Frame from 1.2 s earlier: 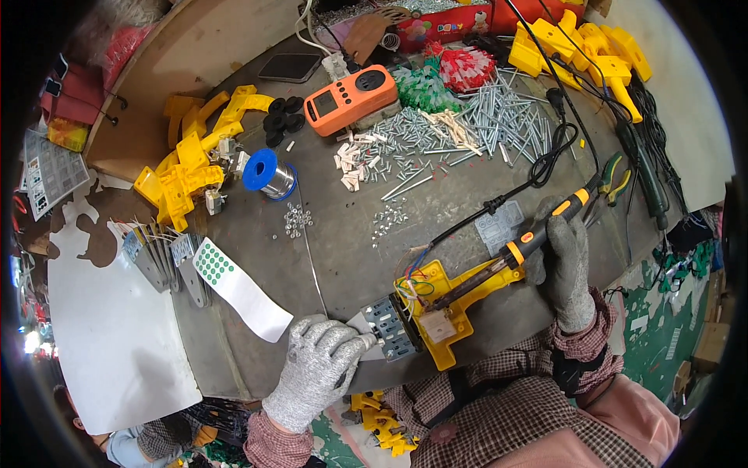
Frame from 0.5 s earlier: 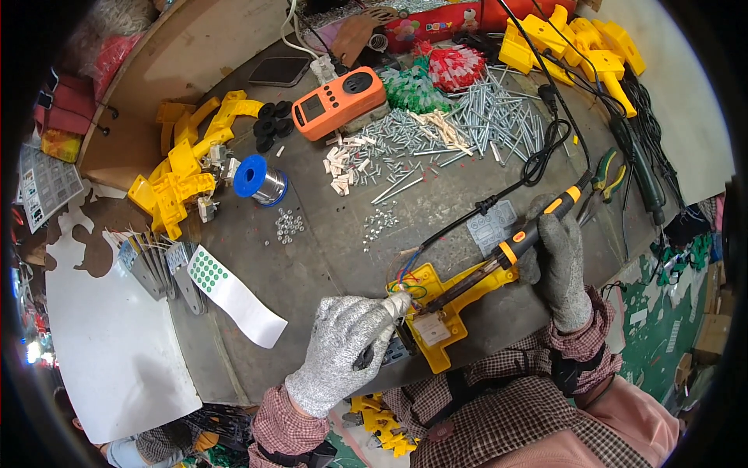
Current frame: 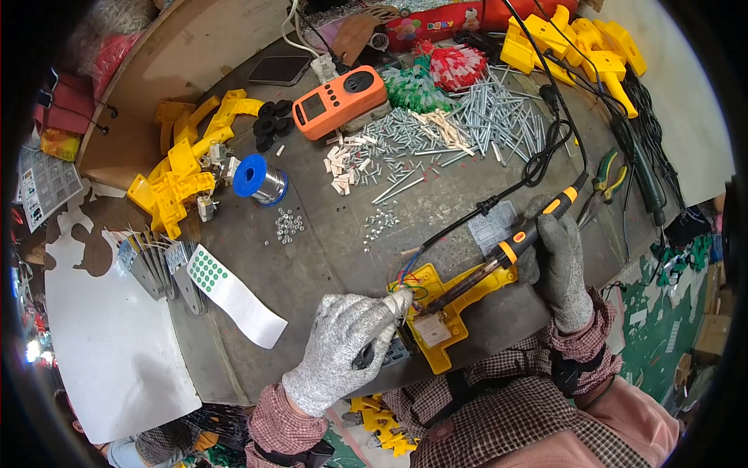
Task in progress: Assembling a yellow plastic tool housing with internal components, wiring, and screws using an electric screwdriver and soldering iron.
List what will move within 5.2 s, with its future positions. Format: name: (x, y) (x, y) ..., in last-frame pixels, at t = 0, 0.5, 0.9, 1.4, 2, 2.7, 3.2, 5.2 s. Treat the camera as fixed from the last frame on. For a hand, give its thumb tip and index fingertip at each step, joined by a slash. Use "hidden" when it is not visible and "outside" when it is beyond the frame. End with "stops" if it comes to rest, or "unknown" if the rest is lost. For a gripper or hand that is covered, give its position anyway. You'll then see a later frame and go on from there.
black and orange soldering iron: (517, 243) (517, 242) (516, 241) (516, 242) (515, 242) (522, 246) (530, 245) (399, 63)
left hand: (390, 330)/(403, 298) (397, 326)/(412, 294) (396, 320)/(416, 287) (397, 307)/(418, 272) (403, 310)/(431, 272) (402, 317)/(432, 268) (403, 314)/(433, 268) (397, 322)/(433, 266)
right hand: (540, 217)/(525, 212) (541, 220)/(526, 210) (539, 213)/(523, 209) (537, 219)/(523, 210) (539, 219)/(523, 210) (553, 213)/(537, 213) (562, 217)/(541, 210) (481, 174)/(469, 137)

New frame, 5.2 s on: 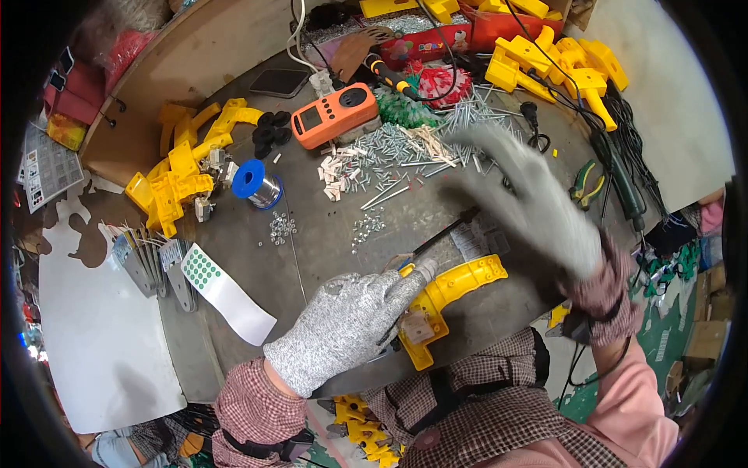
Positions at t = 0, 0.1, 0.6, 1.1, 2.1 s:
left hand: (389, 319)/(425, 264) (392, 319)/(430, 265) (396, 315)/(432, 265) (397, 315)/(432, 263) (385, 325)/(400, 306)
right hand: (472, 178)/(462, 146) (487, 288)/(475, 259) (437, 350)/(429, 306) (437, 350)/(429, 312) (437, 349)/(427, 313)

